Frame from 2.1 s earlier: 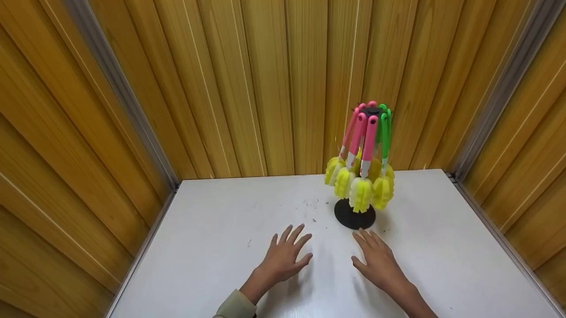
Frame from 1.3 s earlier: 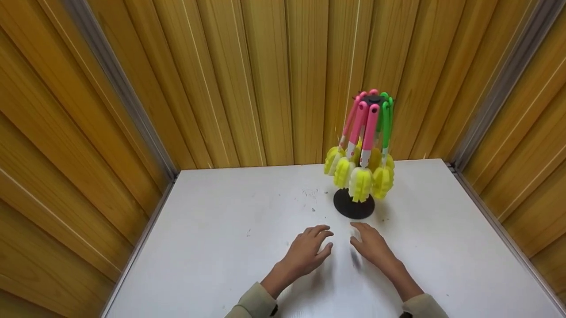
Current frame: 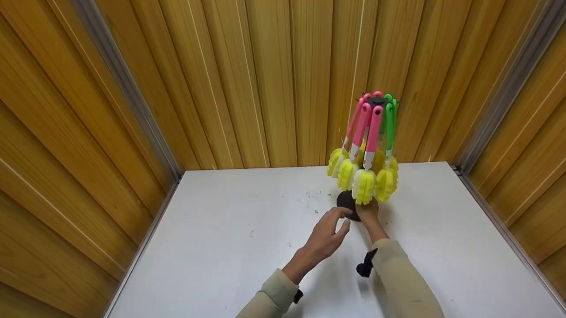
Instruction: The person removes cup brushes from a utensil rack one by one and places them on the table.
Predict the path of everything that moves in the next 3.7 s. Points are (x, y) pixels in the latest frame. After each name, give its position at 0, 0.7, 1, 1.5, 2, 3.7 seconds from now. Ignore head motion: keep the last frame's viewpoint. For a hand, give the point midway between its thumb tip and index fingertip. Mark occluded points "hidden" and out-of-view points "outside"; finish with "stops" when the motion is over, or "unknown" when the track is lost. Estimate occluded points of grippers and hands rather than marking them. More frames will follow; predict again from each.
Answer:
left hand: (356, 219) (362, 186) (366, 172) (368, 163) (369, 160) (376, 152)

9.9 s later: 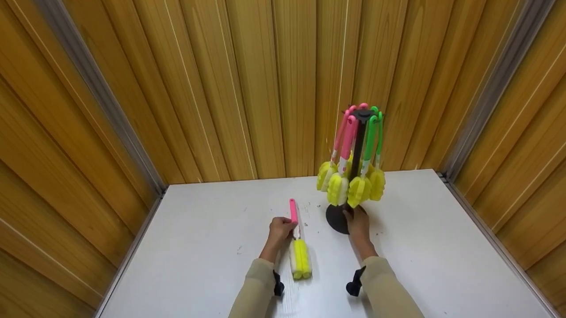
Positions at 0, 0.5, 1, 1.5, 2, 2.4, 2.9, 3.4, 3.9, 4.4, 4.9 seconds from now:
left hand: (299, 225) (302, 226) (303, 228) (300, 229) (300, 226) (301, 225) (300, 225) (295, 218) (305, 203) (328, 187) (341, 173)

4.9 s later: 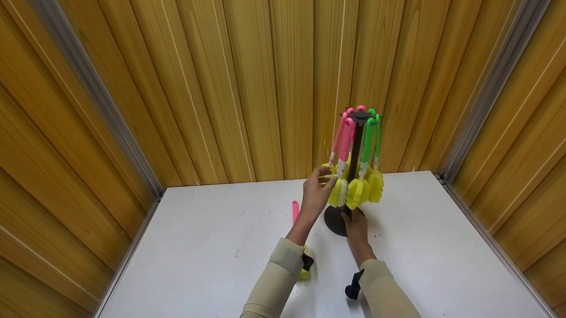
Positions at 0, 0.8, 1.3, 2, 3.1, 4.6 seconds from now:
pink-handled yellow sponge cup brush: (341, 163) (341, 164) (342, 164) (342, 165) (336, 169) (327, 170)
left hand: (339, 176) (347, 164) (350, 160) (350, 161) (344, 165) (336, 164)

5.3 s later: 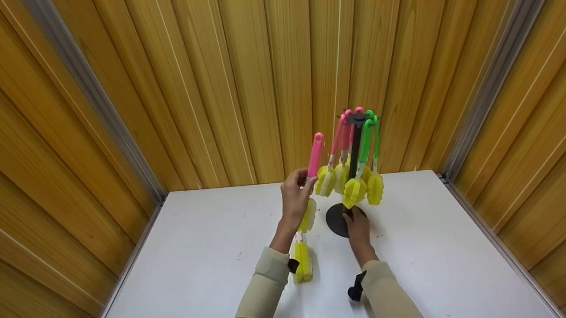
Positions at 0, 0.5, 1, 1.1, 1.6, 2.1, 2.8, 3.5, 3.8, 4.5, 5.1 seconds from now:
pink-handled yellow sponge cup brush: (310, 183) (299, 190) (284, 203) (282, 206) (278, 220) (279, 226) (283, 232) (282, 237) (284, 240) stops
left hand: (319, 177) (306, 183) (289, 194) (286, 197) (282, 209) (282, 215) (286, 220) (286, 225) stops

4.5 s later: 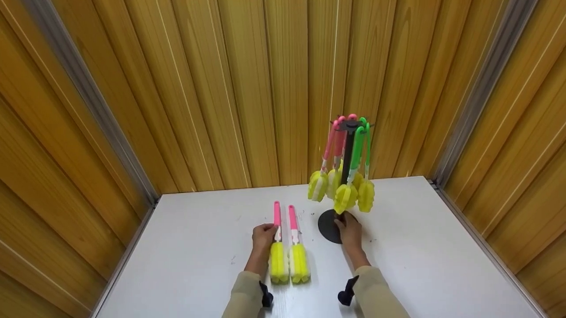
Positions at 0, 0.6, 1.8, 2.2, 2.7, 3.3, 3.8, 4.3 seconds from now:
left hand: (281, 229) (282, 231) (283, 229) (285, 212) (308, 180) (337, 158) (336, 161) (336, 162)

